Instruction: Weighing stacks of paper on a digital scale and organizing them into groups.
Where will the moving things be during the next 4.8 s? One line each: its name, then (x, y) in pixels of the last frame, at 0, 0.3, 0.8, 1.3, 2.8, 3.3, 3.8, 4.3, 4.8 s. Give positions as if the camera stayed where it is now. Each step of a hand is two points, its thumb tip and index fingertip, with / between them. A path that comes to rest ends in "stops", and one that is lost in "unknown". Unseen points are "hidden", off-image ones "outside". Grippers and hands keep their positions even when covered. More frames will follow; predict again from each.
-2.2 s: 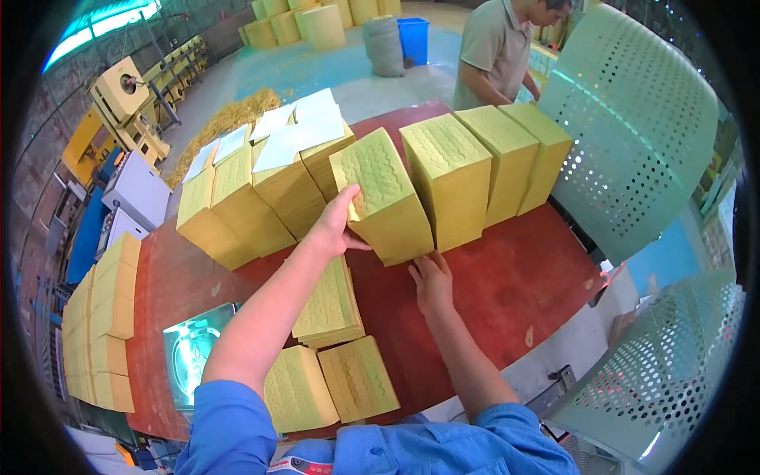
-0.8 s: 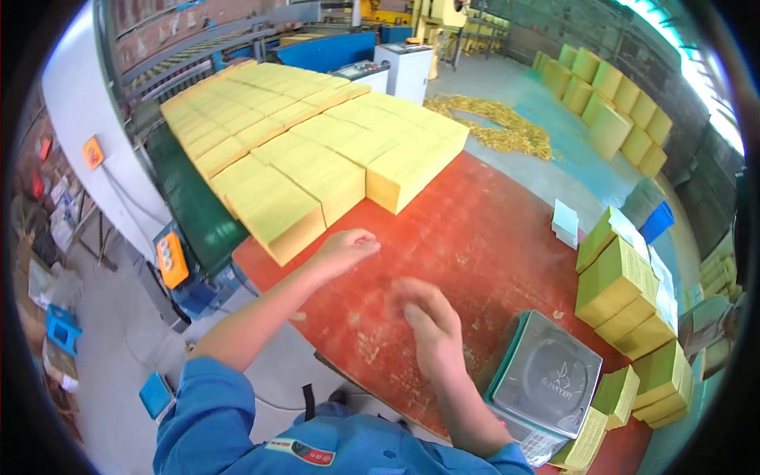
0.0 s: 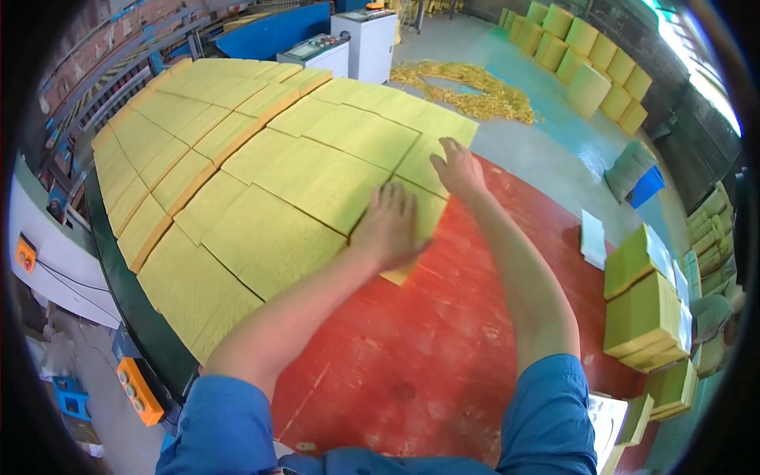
yellow paper stack: (410, 232) (404, 250) (435, 335) outside (611, 444) (592, 465) stops
yellow paper stack: (430, 166) (442, 187) (437, 238) (474, 416) (511, 453) (479, 433) outside outside (645, 469)
left hand: (429, 231)/(408, 190) (447, 252)/(421, 201) (451, 356)/(434, 301) outside (564, 453)/(583, 447) (460, 435)/(460, 394) outside/(344, 464) outside unknown
right hand: (435, 158)/(444, 141) (438, 162)/(444, 147) (443, 221)/(448, 202) (465, 387)/(461, 356) (604, 464)/(626, 445) outside outside/(454, 470) outside (657, 446)/(645, 438)

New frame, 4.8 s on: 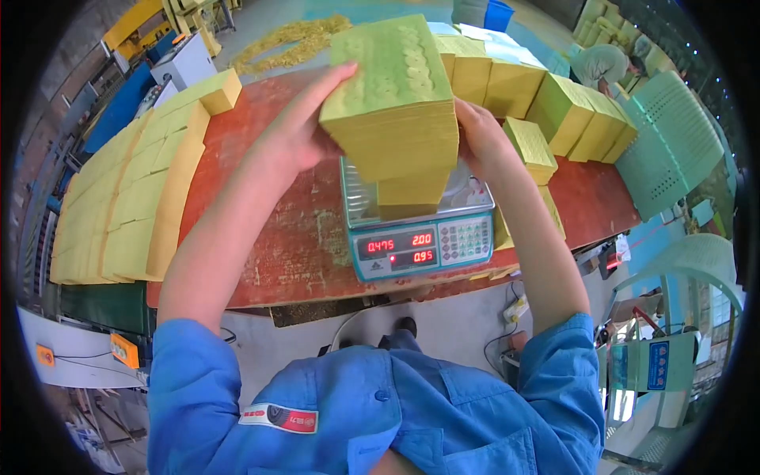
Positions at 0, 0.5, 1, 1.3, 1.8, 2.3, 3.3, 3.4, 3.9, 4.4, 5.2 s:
yellow paper stack: (392, 101) (410, 102) (405, 108) (415, 106) (408, 104) (415, 106) stops
thin sheaf of yellow paper: hidden hidden hidden hidden hidden hidden (417, 69) (417, 69) (421, 66) (421, 64) (455, 103)
left hand: (344, 60)/(363, 70) (384, 60)/(390, 88) (393, 74)/(395, 97) (351, 103)/(368, 110) (347, 120)/(361, 117) (246, 261)/(271, 251) (425, 120)/(429, 88) (428, 107)/(428, 80) (413, 96)/(416, 78) (413, 79)/(407, 82) (454, 116)/(456, 107)
right hand: (448, 96)/(428, 108) (446, 105)/(432, 116) (445, 111)/(433, 125) (473, 115)/(457, 111) (464, 108)/(444, 109) (514, 239)/(492, 231) (505, 251)/(489, 246) (507, 251)/(491, 247) (492, 249)/(477, 249) (475, 265)/(459, 261) (505, 249)/(477, 244)

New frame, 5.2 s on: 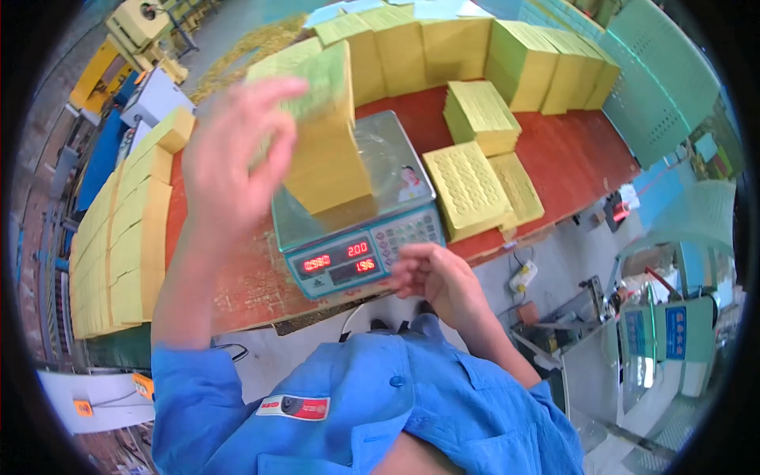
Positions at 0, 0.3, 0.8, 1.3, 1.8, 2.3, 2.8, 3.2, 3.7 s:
yellow paper stack: (329, 184) (329, 184) (329, 184) (329, 184) (329, 184) (314, 196) (370, 212) (466, 221) (573, 167)
yellow paper stack: (309, 113) (309, 113) (309, 113) (309, 113) (309, 113) (291, 131) (333, 153) (422, 158) (576, 120)
thin sheaf of yellow paper: (283, 119) (434, 207) (486, 98) (485, 104) stops
left hand: (288, 133)/(282, 124) (449, 280)/(446, 265) (440, 246)/(442, 218) (325, 287)/(322, 276) (222, 277)/(229, 264) (250, 102)/(271, 112) (285, 141)/(310, 146) (357, 158)/(382, 165) (577, 113)/(574, 129)
right hand: (436, 252)/(404, 250) (472, 214)/(457, 187) (507, 98)/(499, 83) (504, 102)/(502, 86) (425, 120)/(419, 93) (349, 116)/(329, 126) (394, 239)/(373, 233) (483, 224)/(462, 222) (589, 161)/(576, 162)

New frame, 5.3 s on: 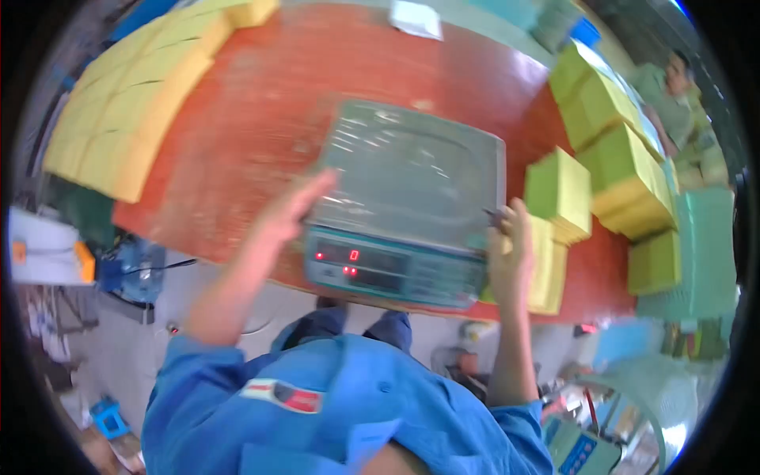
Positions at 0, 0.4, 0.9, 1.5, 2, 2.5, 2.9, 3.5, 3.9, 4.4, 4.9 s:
digital scale: (406, 204) (367, 206) (313, 189) (320, 196) stops
yellow paper stack: (253, 11) (253, 11) (253, 11) (253, 11) (266, 18) (274, 49) (193, 180) (185, 171) (290, 139) (284, 155) (284, 155)
yellow paper stack: (116, 170) (116, 170) (116, 170) (116, 170) (116, 170) (116, 170) (116, 170) (116, 170) (116, 170) (134, 174) (137, 213)
left hand: (305, 219)/(325, 187) (300, 183)/(310, 161) (239, 154)/(248, 147) (211, 93)/(208, 81) outside (294, 32)/(297, 19) (206, 171)/(212, 141) (181, 184)/(203, 165) (255, 152)/(294, 161) (150, 175)/(135, 151) (126, 237)/(120, 220)
right hand: (494, 236)/(514, 206) (447, 215)/(466, 187) (376, 176)/(392, 140) (203, 221)/(205, 203) (193, 226)/(206, 214) (197, 228)/(200, 212) (206, 283)/(205, 273) (186, 250)/(180, 195) (306, 173)/(299, 124) (164, 186)/(151, 155) (157, 208)/(160, 180)

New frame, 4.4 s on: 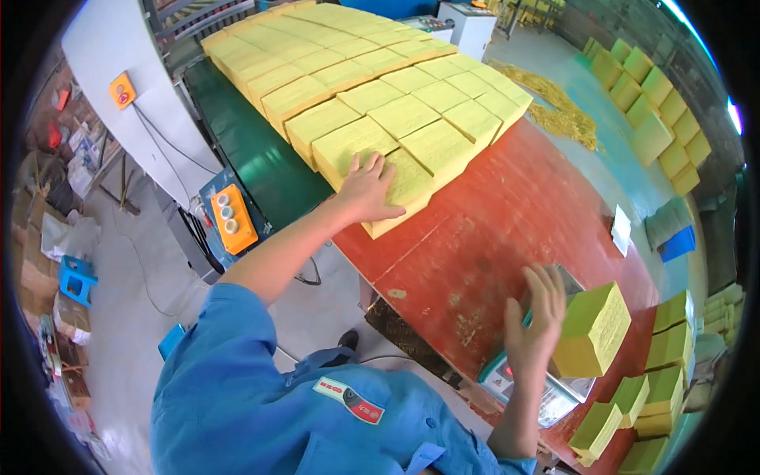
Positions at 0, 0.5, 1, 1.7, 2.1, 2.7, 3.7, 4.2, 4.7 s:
yellow paper stack: (389, 196) (396, 262) (383, 284) (638, 307) (628, 305) (620, 300) (615, 280) stops
left hand: (400, 211)/(389, 162) (342, 262)/(330, 226) (353, 284)/(367, 269) (660, 287)/(641, 274) (654, 291)/(631, 276) (618, 253)/(610, 272) (445, 340)/(451, 336) (480, 355)/(486, 347) (633, 322)/(636, 304)
right hand: (517, 307)/(532, 274) (422, 273)/(438, 246) (395, 308)/(426, 286) (646, 326)/(633, 314) (634, 325)/(621, 315) (624, 333)/(616, 317) (588, 425)/(580, 412) (583, 427)/(576, 415) (579, 427)/(574, 414)

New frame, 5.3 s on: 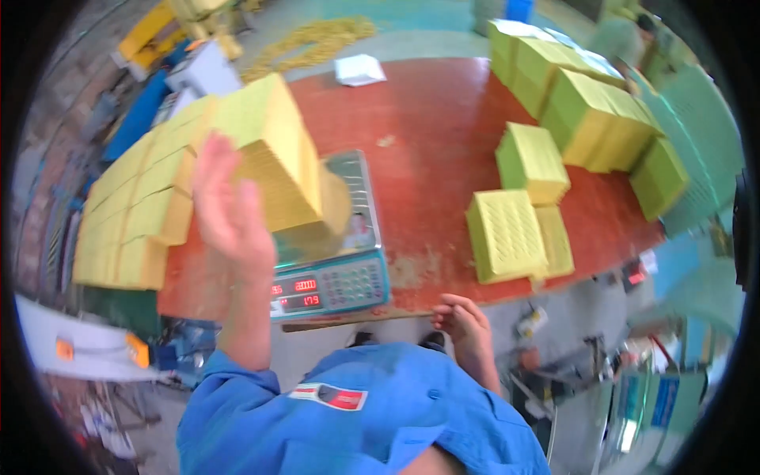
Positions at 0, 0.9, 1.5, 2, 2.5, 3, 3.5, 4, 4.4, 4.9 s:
yellow paper stack: (651, 186) (304, 219) (381, 242) (626, 218) (686, 196) (686, 196) hidden hidden hidden hidden
yellow paper stack: (669, 173) (257, 178) (336, 193) (572, 164) (677, 167) (677, 167) hidden hidden hidden hidden
yellow paper stack: (289, 199) (306, 224) (374, 240) (576, 213) (619, 205) (623, 198) (648, 176) hidden hidden hidden
yellow paper stack: (264, 137) (256, 180) (332, 193) (559, 162) (630, 166) (637, 161) (669, 162) hidden hidden hidden
yellow paper stack: (160, 216) (160, 216) (160, 216) (160, 216) (160, 216) (160, 216) (160, 216) (160, 216) (164, 223) (191, 260)
left hand: (249, 185)/(232, 159) (223, 164)/(245, 170) (294, 173)/(312, 182) (560, 146)/(539, 148) (632, 161)/(617, 170) (649, 154)/(631, 158) (658, 161)/(641, 159) (264, 197)/(260, 186) (168, 227)/(147, 220) (201, 293)/(182, 261)
right hand: (455, 307)/(442, 297) (324, 172)/(322, 180) (396, 251)/(379, 249) (594, 224)/(578, 209) (633, 224)/(636, 221) (646, 206)/(647, 206) (638, 214)/(640, 210) (464, 231)/(453, 189) (234, 331)/(222, 319) (248, 354)/(246, 352)

